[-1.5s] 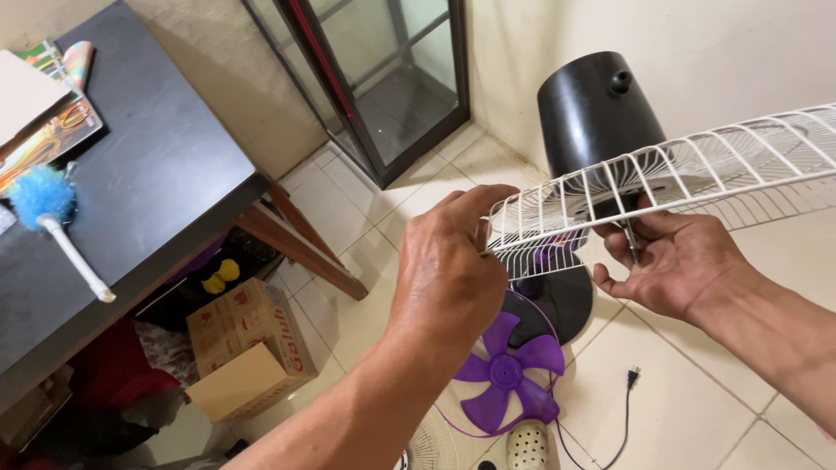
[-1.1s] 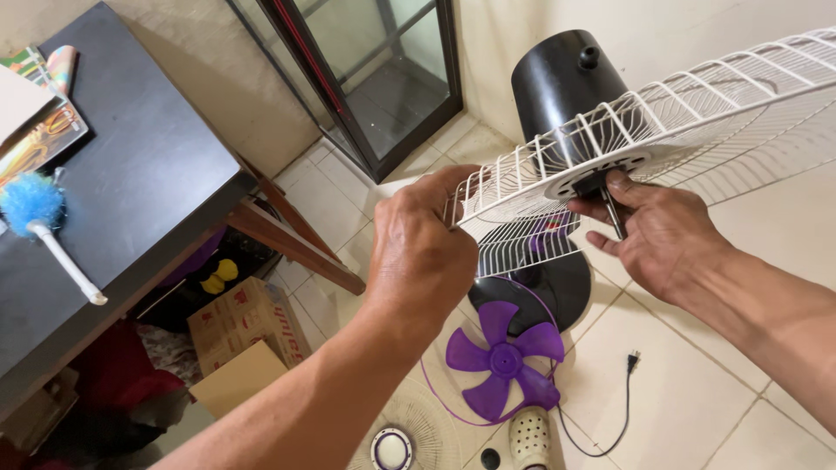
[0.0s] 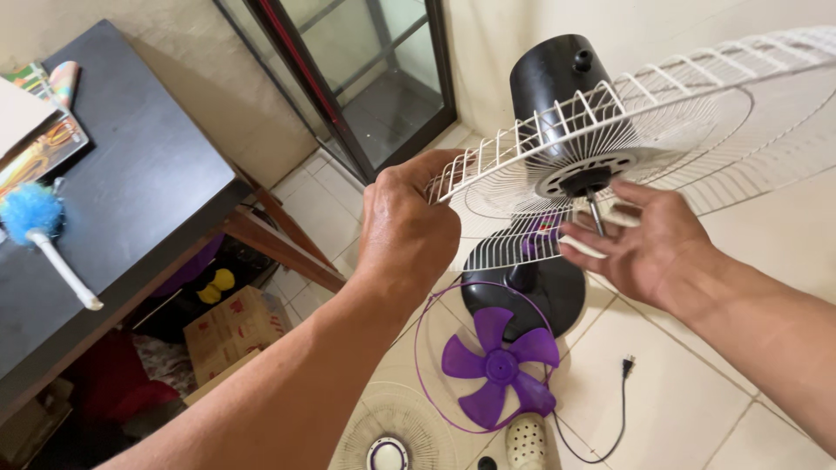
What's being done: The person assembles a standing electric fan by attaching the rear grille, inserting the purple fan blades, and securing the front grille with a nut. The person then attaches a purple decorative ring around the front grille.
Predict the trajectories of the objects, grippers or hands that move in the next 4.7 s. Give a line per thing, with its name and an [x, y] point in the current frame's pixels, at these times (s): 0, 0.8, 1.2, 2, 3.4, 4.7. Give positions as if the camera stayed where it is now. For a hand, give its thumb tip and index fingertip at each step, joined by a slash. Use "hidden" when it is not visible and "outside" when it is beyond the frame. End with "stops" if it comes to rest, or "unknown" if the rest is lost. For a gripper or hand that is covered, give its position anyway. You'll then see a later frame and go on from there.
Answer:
white rear fan grille: [585, 174] [601, 174] [586, 169] [591, 175] [588, 188] [630, 260]
black ring lock nut: [585, 181] [599, 183] [583, 175] [588, 184] [588, 183] [628, 268]
left hand: [429, 221]/[466, 154] [441, 212]/[473, 156] [477, 197]/[466, 166] [474, 193]/[464, 176] [474, 186]/[469, 178] [494, 249]/[491, 232]
right hand: [613, 191]/[591, 199] [587, 190]/[615, 174] [619, 178]/[605, 191] [600, 177]/[564, 184] [629, 173]/[589, 217] [634, 248]/[630, 250]

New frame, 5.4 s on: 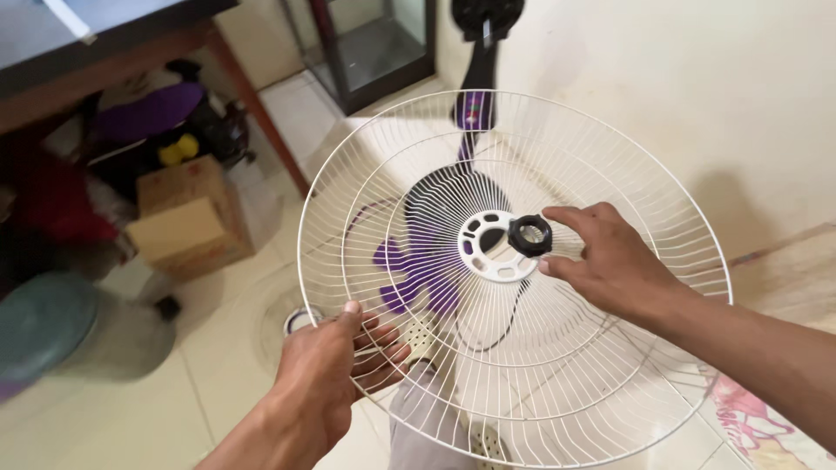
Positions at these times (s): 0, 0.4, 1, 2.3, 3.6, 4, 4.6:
white rear fan grille: [498, 245] [449, 326] [333, 337] [312, 325] stops
black ring lock nut: [530, 235] [527, 326] [461, 342] [418, 347] stops
left hand: [350, 300]/[376, 322] [311, 423]/[326, 431] [323, 411]/[321, 410] [391, 278]/[385, 279] outside outside outside
right hand: [542, 266]/[548, 217] [524, 337]/[538, 327] [465, 336]/[477, 333] [483, 276]/[495, 266] outside outside outside

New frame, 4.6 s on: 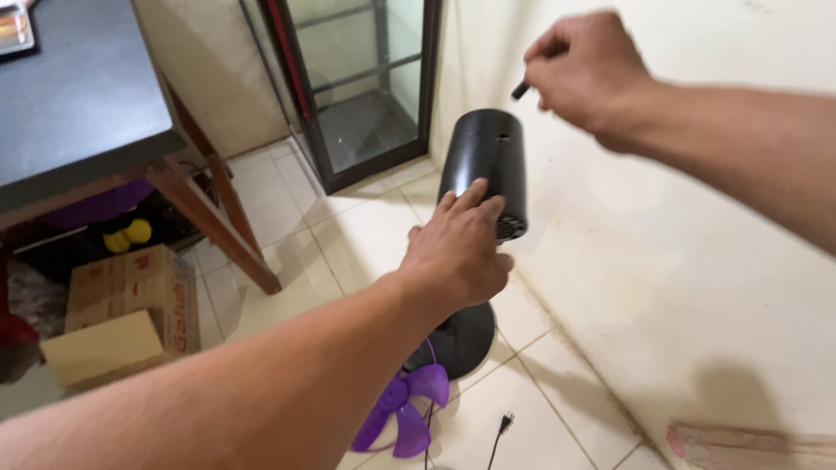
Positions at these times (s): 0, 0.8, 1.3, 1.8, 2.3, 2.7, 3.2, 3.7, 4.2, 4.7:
small black oscillation knob: [521, 89] outside outside outside outside stops
left hand: [504, 265]/[497, 198] outside outside outside outside outside unknown
right hand: [528, 70]/[527, 67] outside outside outside outside outside unknown

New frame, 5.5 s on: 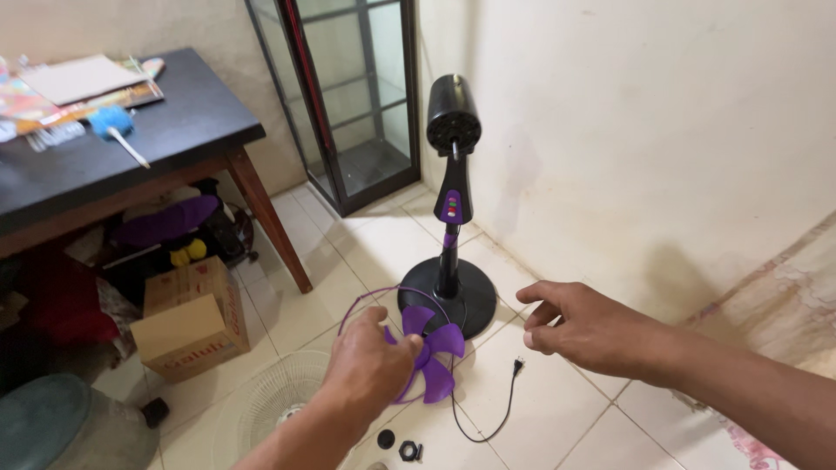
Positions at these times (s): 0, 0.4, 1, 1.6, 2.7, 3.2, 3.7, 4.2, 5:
white rear fan grille: [293, 416] [293, 416] [293, 416] [304, 376] [294, 356] [326, 151] outside [390, 13] [414, 8]
round black blade cap: [385, 439] [385, 439] [385, 439] [385, 439] [398, 342] [438, 242] [508, 151] [480, 145] [486, 142]
left hand: [417, 338]/[379, 313] [333, 325]/[329, 332] [324, 328]/[322, 340] [276, 428]/[272, 439] [226, 403]/[240, 395] [271, 205]/[268, 191] [397, 29]/[405, 13] outside [407, 11]/[431, 4]
right hand: [522, 337]/[524, 303] [428, 316]/[430, 294] [380, 320]/[377, 303] [384, 379]/[380, 368] [387, 338]/[390, 333] [429, 211]/[418, 226] [499, 94]/[488, 120] [470, 98]/[466, 117] [480, 103]/[473, 111]

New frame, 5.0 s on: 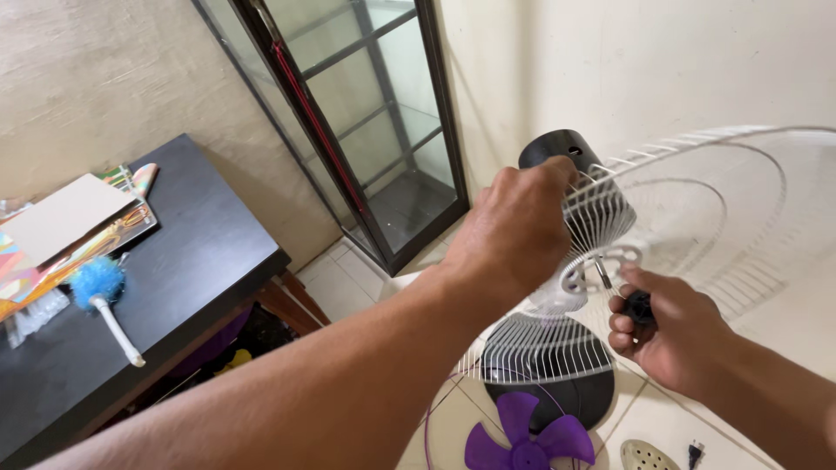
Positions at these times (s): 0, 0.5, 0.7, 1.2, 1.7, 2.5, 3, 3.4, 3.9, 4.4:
white rear fan grille: [598, 268] [603, 228] [598, 223] [599, 221] [599, 213] [577, 194] [563, 218] [474, 353] [425, 444] [427, 455]
round black blade cap: [640, 308] [661, 305] [662, 307] [661, 310] [627, 269] [598, 242] [624, 344] [603, 462] outside outside
left hand: [537, 216]/[571, 186] [527, 182]/[557, 160] [524, 165]/[554, 148] [561, 144]/[606, 111] [573, 159]/[616, 105] [553, 160]/[593, 98] [536, 155]/[600, 112] [400, 317]/[443, 242] outside outside
right hand: [635, 272]/[628, 286] [670, 283]/[650, 296] [667, 283]/[655, 295] [656, 284]/[657, 298] [620, 273]/[634, 270] [594, 271]/[628, 259] [635, 356]/[648, 358] [640, 453]/[649, 442] [619, 437]/[621, 436] outside

